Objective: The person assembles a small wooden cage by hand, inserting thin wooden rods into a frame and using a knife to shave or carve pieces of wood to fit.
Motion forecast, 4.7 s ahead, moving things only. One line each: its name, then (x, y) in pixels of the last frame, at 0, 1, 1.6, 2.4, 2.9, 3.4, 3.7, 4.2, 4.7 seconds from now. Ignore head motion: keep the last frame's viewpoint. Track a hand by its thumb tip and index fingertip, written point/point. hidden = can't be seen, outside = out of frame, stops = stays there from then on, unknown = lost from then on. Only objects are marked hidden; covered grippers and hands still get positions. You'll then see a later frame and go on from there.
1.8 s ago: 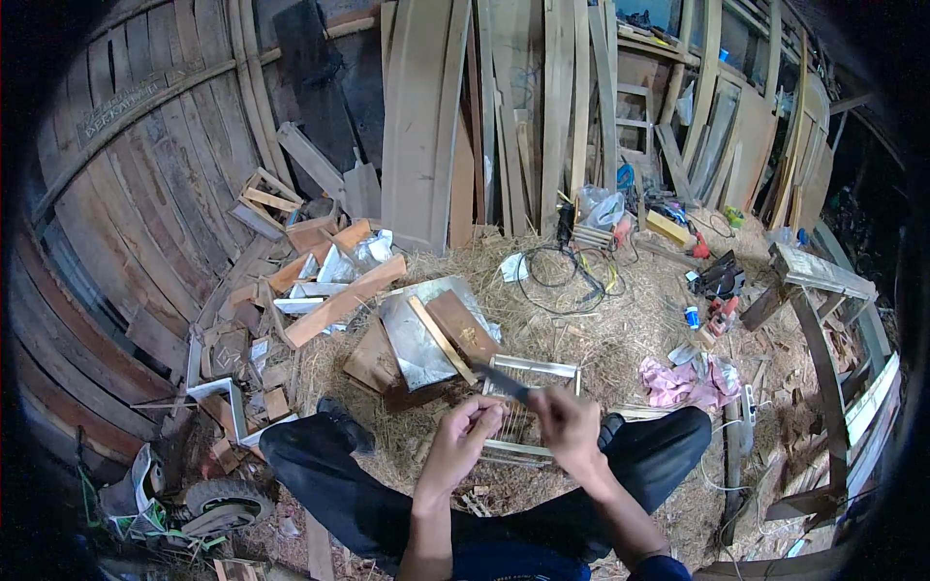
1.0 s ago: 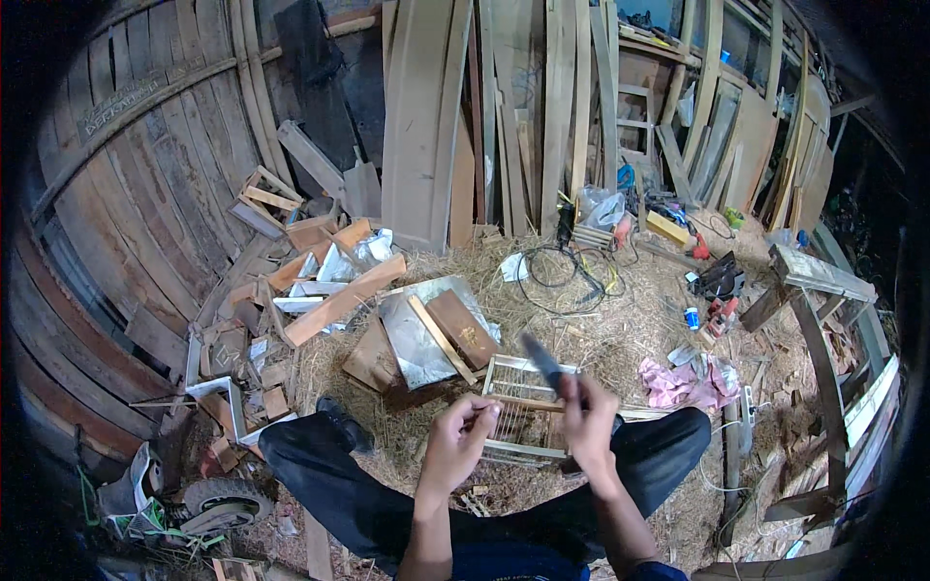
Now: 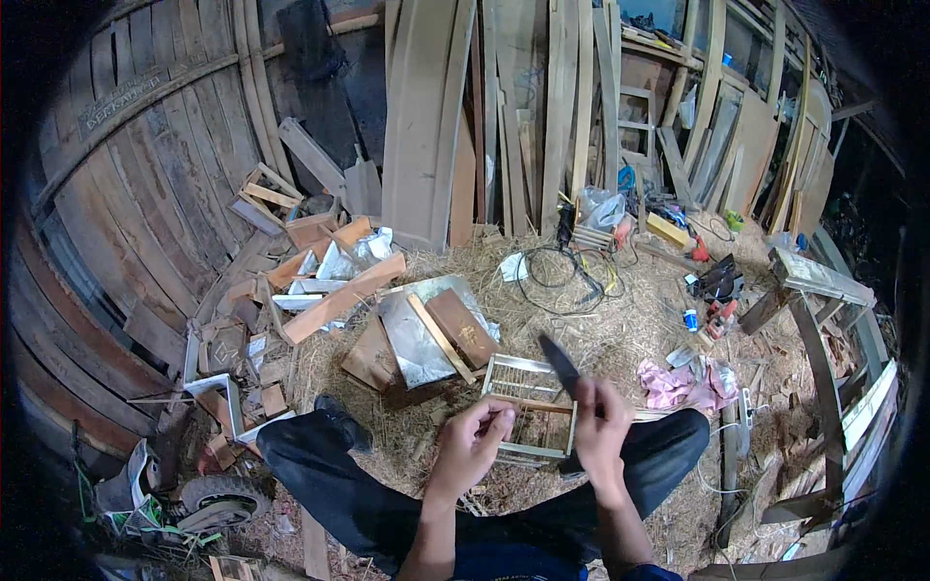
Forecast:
knife with a dark handle: (568, 376) (521, 396) (551, 380) (554, 381) (560, 381) (547, 386) (544, 384) (550, 382) (567, 376)
right hand: (581, 380)/(583, 391) (543, 398)/(546, 407) (559, 388)/(560, 394) (561, 393)/(561, 400) (564, 396)/(561, 401) (555, 400)/(556, 410) (546, 398)/(549, 405) (561, 390)/(561, 395) (570, 390)/(569, 397)

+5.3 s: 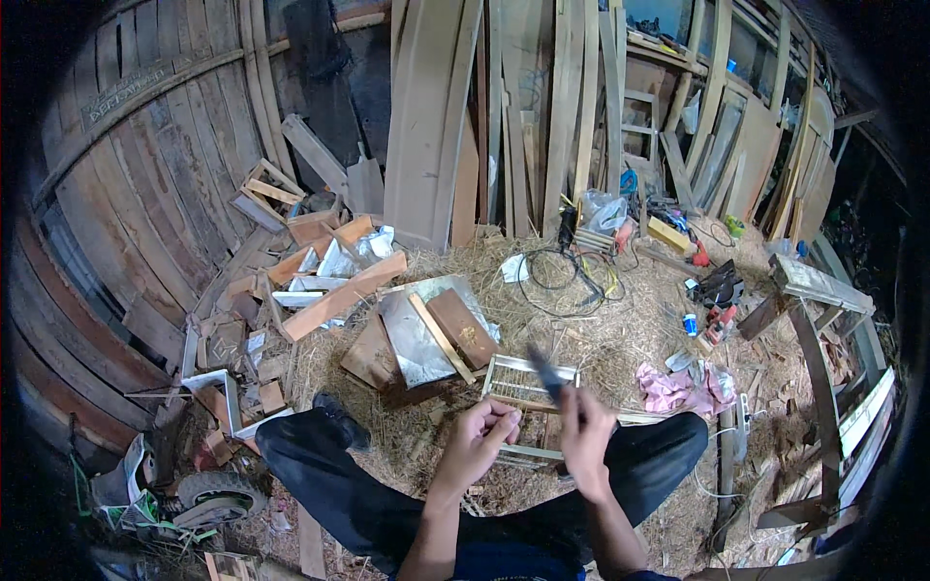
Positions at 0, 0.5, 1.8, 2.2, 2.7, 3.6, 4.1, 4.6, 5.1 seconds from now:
knife with a dark handle: (554, 385) (600, 373) (551, 389) (530, 399) (523, 407) (546, 381) (563, 370) (575, 371) (560, 383)
left hand: (514, 414)/(514, 419) (517, 415)/(513, 422) (519, 417)/(516, 424) (517, 416)/(515, 419) (513, 415)/(513, 418) (521, 417)/(520, 419) (520, 418)/(522, 416) (520, 420)/(531, 406) (522, 416)/(531, 400)
right hand: (567, 394)/(565, 398) (603, 382)/(599, 398) (562, 397)/(564, 405) (553, 405)/(552, 407) (544, 407)/(547, 414) (554, 390)/(545, 395) (564, 381)/(557, 393) (575, 383)/(571, 382) (565, 391)/(567, 388)

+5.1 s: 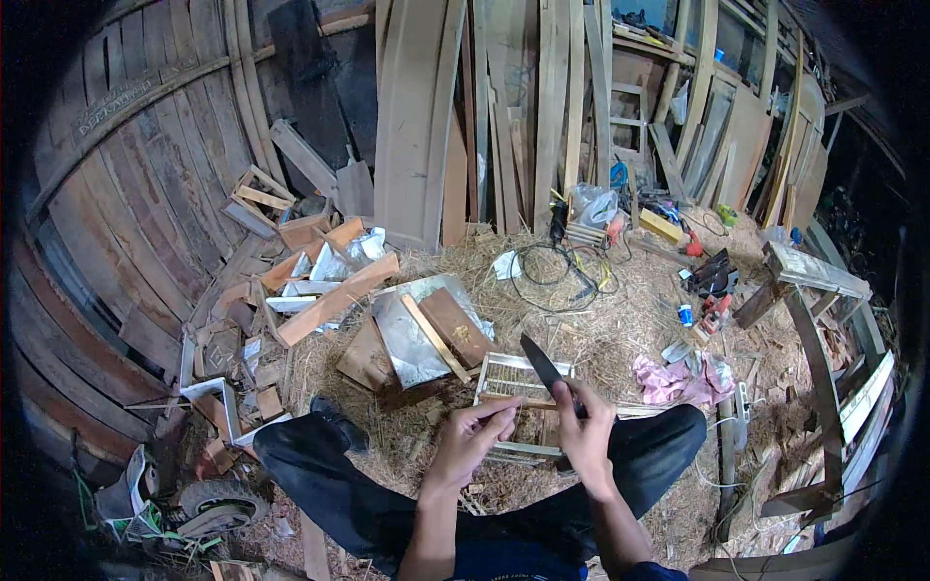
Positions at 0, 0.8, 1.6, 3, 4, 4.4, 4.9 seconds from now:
knife with a dark handle: (552, 379) (576, 354) (511, 409) (519, 403) (561, 370) (512, 402) (514, 401)
thin wooden rod: (519, 405) (521, 414) (502, 420) (505, 417) (498, 392) (498, 412) (494, 416)
left hand: (515, 413)/(524, 397) (514, 421)/(524, 415) (502, 410)/(508, 394) (505, 411)/(512, 391) (493, 399)/(500, 384) (501, 403)/(503, 386) (498, 408)/(503, 399)
right hand: (558, 387)/(559, 384) (572, 363)/(563, 371) (521, 419)/(522, 392) (534, 417)/(530, 384) (565, 383)/(566, 360) (519, 414)/(519, 386) (522, 416)/(524, 383)

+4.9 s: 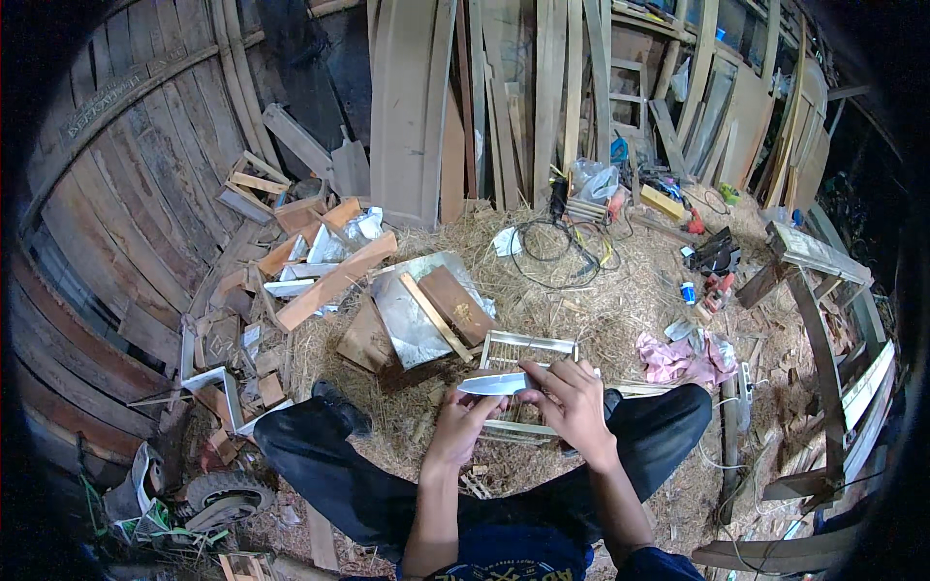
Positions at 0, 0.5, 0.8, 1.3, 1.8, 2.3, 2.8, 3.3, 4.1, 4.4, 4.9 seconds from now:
knife with a dark handle: (519, 382) (589, 333) (524, 385) (528, 381) (593, 336) (521, 388) (522, 390) (582, 356) (522, 395) (523, 391) (527, 387)
thin wooden rod: (498, 398) (498, 376) (502, 400) (505, 398) (504, 376) (500, 403) (502, 406) (505, 379) (503, 413) stops
right hand: (527, 398)/(528, 363) (588, 347)/(591, 328) (527, 396)/(534, 366) (530, 398)/(537, 362) (592, 351)/(599, 331) (522, 404)/(530, 373) (523, 407)/(534, 374) (578, 366)/(587, 346) (517, 412)/(551, 388) (521, 407)/(555, 387) (523, 402)/(558, 385)

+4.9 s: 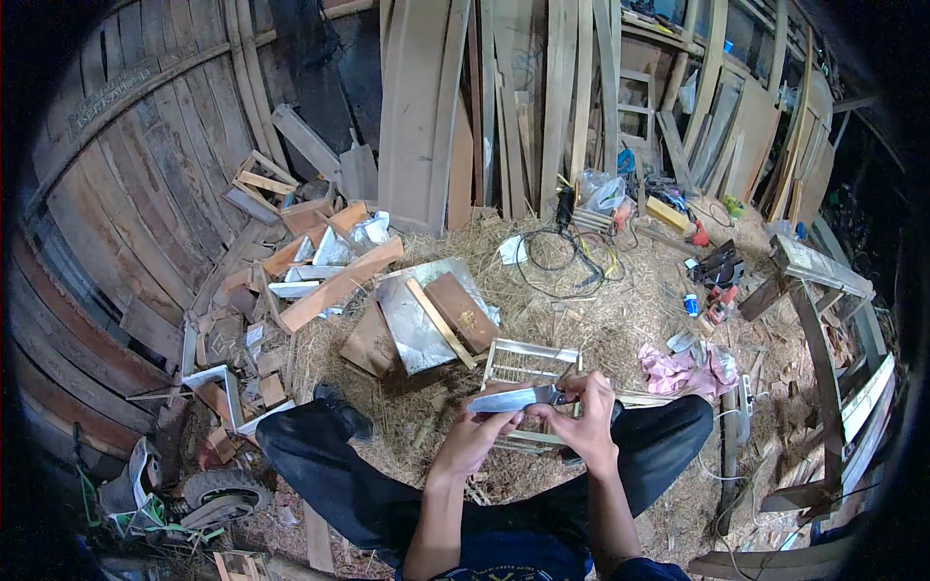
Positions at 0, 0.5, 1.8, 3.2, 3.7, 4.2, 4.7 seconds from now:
knife with a dark handle: (533, 395) (574, 383) (580, 376) (531, 403) (575, 378) (502, 391) (540, 349)
thin wooden rod: (509, 414) (509, 385) (517, 390) (503, 420) (509, 386) (479, 407) (448, 376)
left hand: (519, 406)/(527, 387) (504, 397)/(514, 377) (510, 406)/(521, 384) (509, 413)/(515, 389) (502, 396)/(514, 378) (486, 398)/(490, 380) (450, 376)/(454, 372)
right hand: (529, 409)/(565, 393) (566, 396)/(597, 390) (576, 384)/(605, 389) (522, 416)/(561, 406) (571, 383)/(599, 390) (492, 403)/(526, 394) (540, 361)/(552, 364)

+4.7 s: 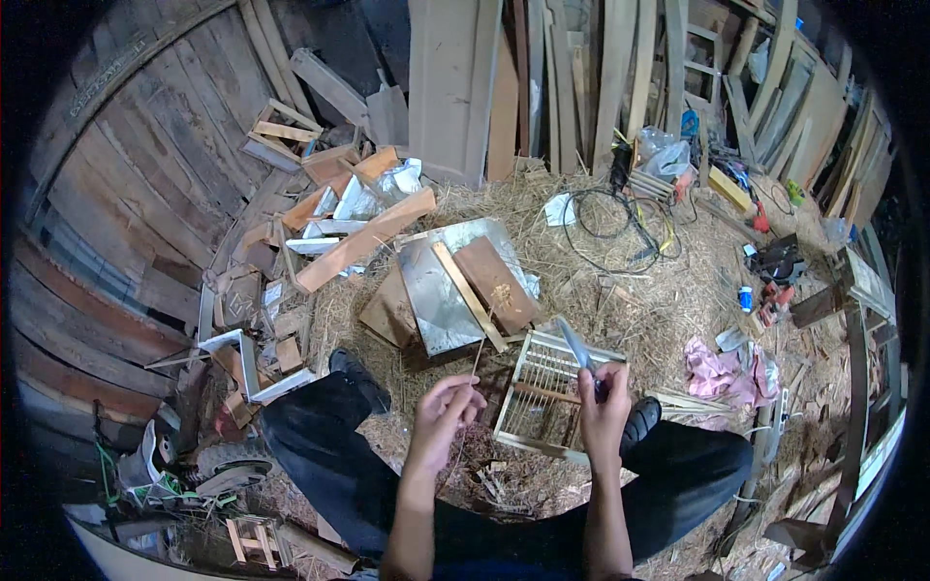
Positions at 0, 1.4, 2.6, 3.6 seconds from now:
knife with a dark handle: (586, 362) (449, 272) (454, 283) (454, 283)
thin wooden rod: (469, 386) (415, 311) (466, 314) (592, 380)
left hand: (471, 388)/(477, 381) (417, 315)/(419, 317) (465, 335)/(465, 331) (552, 389)/(557, 382)
right hand: (582, 376)/(596, 380) (437, 299)/(450, 279) (461, 312)/(465, 307) (595, 383)/(592, 378)

